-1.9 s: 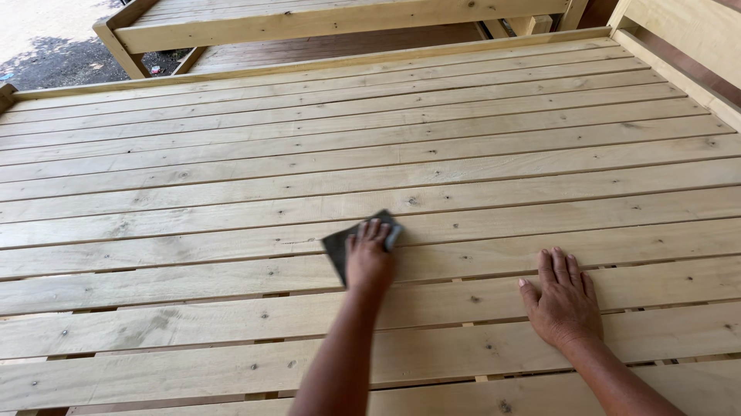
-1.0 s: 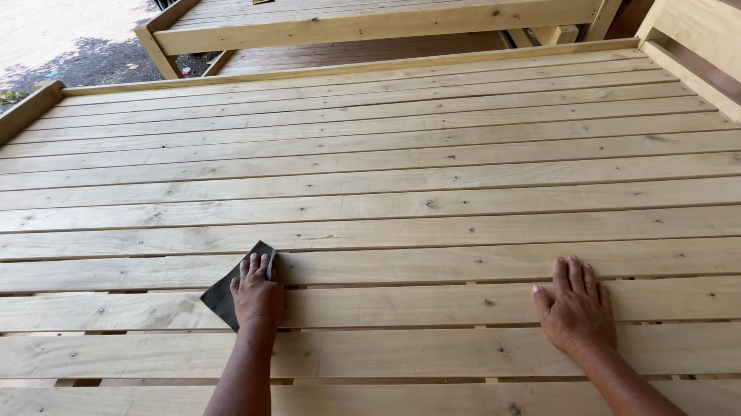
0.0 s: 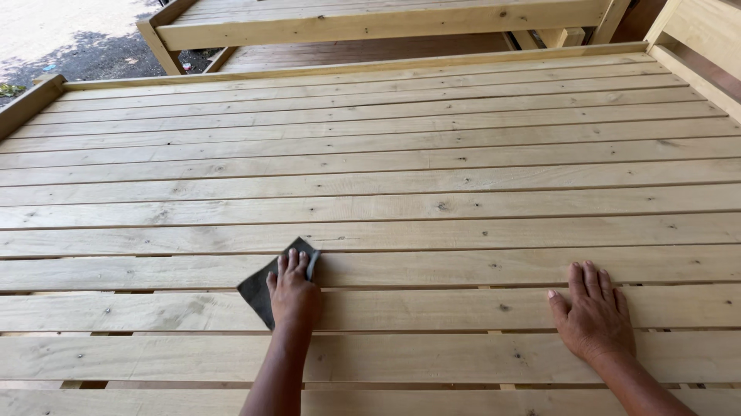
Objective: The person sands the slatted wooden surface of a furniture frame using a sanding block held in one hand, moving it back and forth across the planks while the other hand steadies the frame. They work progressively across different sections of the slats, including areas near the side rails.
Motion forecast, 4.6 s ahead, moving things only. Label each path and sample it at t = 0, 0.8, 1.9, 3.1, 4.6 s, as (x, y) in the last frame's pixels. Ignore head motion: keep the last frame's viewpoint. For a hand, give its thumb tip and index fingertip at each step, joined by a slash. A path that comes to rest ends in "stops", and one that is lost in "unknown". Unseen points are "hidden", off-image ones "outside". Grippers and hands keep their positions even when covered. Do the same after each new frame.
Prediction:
dark gray sandpaper pad: (279, 281) (235, 290) (444, 288) (591, 290) (611, 266)
left hand: (304, 280)/(302, 250) (265, 282)/(260, 255) (467, 296)/(479, 265) (610, 296)/(608, 261) (641, 274)/(638, 242)
right hand: (553, 292)/(579, 262) (556, 293)/(581, 263) (558, 291)/(575, 262) (655, 311)/(660, 279) outside

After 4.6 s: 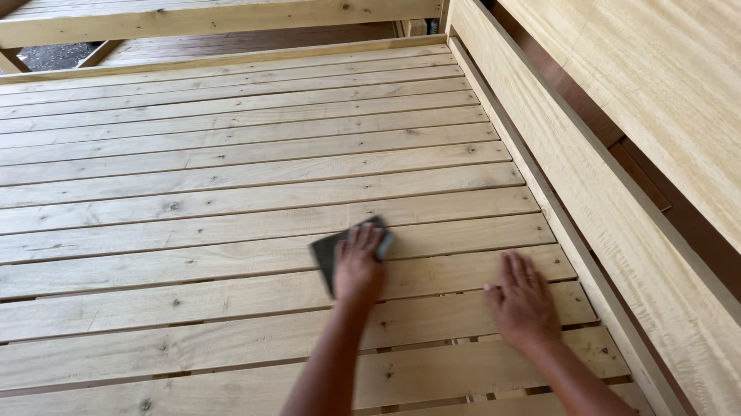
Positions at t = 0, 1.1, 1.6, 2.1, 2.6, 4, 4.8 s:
dark gray sandpaper pad: (350, 253) (367, 256) (437, 250) (485, 289) (433, 306) (308, 327) (226, 340)
left hand: (373, 258)/(377, 229) (399, 266)/(387, 230) (461, 261)/(467, 228) (508, 309)/(514, 273) (458, 322)/(462, 284) (332, 329)/(342, 296) (251, 338)/(260, 299)
right hand: (492, 282)/(512, 250) (545, 273)/(547, 251) (556, 268)/(557, 245) (558, 271)/(556, 247) (528, 296)/(526, 273) (503, 373)/(536, 337) (507, 369)/(537, 331)

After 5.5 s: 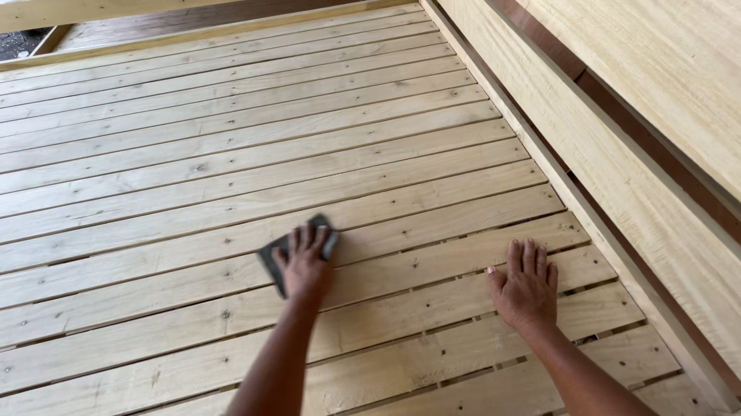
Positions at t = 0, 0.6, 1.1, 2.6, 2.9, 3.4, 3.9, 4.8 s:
dark gray sandpaper pad: (298, 252) (293, 264) (442, 242) (481, 209) (477, 244) (496, 208) (503, 219) (440, 244)
left hand: (328, 255)/(328, 225) (324, 267)/(327, 237) (461, 254)/(475, 225) (516, 219)/(517, 201) (498, 268)/(501, 231) (530, 222)/(530, 194) (527, 235)/(536, 210) (464, 258)/(477, 234)
right hand: (492, 267)/(519, 238) (486, 270)/(511, 243) (484, 277)/(503, 248) (521, 264)/(540, 239) (525, 262)/(541, 237) (526, 263)/(539, 240) (540, 266)/(552, 241) (544, 271)/(546, 246)

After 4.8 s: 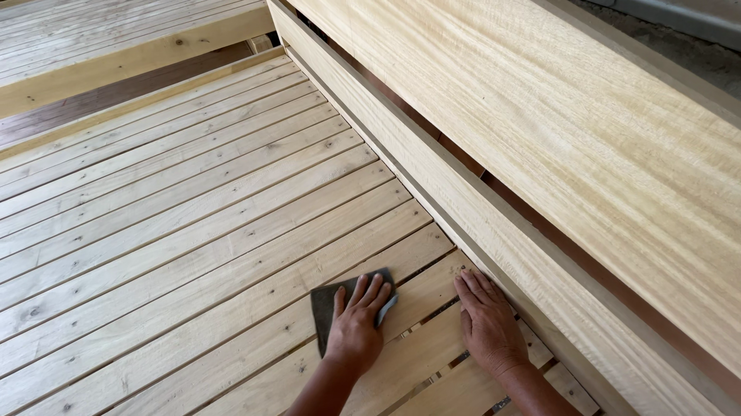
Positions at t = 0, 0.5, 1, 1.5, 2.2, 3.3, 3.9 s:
dark gray sandpaper pad: (351, 307) (385, 297) (369, 247) (352, 241) (347, 240) (308, 286) (376, 265)
left hand: (379, 315)/(388, 282) (412, 307)/(419, 275) (398, 248)/(399, 224) (378, 239)/(380, 214) (374, 241)/(374, 214) (334, 287)/(337, 257) (402, 275)/(408, 240)

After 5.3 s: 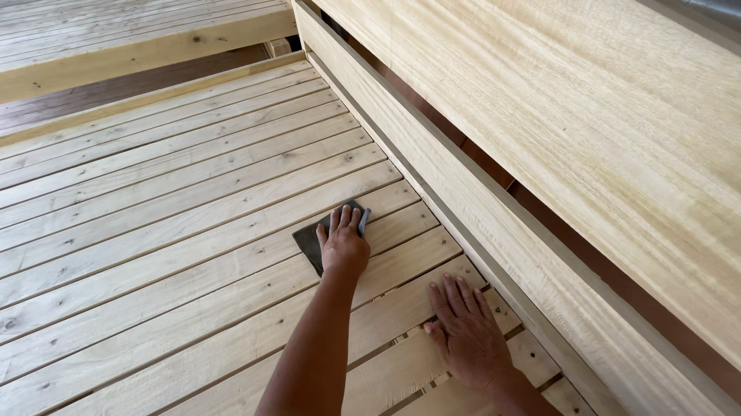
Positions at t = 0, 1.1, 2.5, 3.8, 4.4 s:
dark gray sandpaper pad: (330, 236) (316, 221) (332, 207) (331, 193) (364, 216)
left hand: (359, 234)/(358, 208) (341, 220)/(340, 191) (354, 204)/(355, 183) (356, 194)/(357, 178) (394, 218)/(399, 198)
right hand: (424, 318)/(432, 277) (417, 305)/(427, 264) (414, 307)/(425, 262) (409, 310)/(424, 268) (432, 296)/(445, 264)

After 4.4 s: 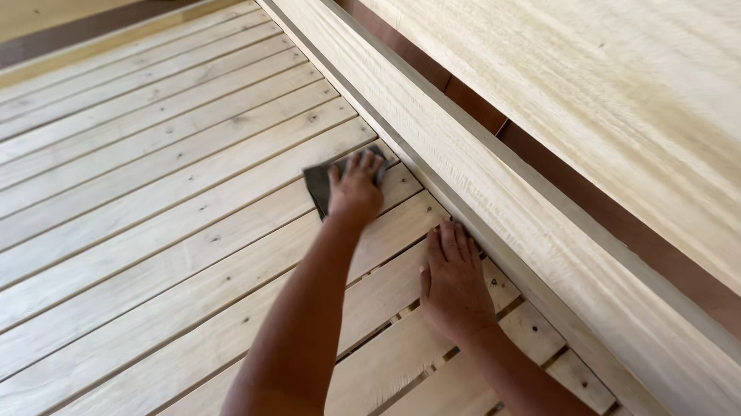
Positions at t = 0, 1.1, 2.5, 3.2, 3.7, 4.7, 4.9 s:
dark gray sandpaper pad: (343, 180) (405, 342) (362, 356) (318, 382) (457, 287) (372, 345) (321, 379)
left hand: (376, 179)/(380, 157) (434, 365)/(445, 319) (392, 365)/(402, 341) (354, 387)/(371, 375) (496, 297)/(505, 284) (402, 360)/(422, 347) (350, 392)/(367, 378)
right hand: (425, 263)/(437, 226) (515, 324)/(508, 292) (520, 319)/(514, 286) (505, 335)/(500, 316) (512, 340)/(509, 316) stops

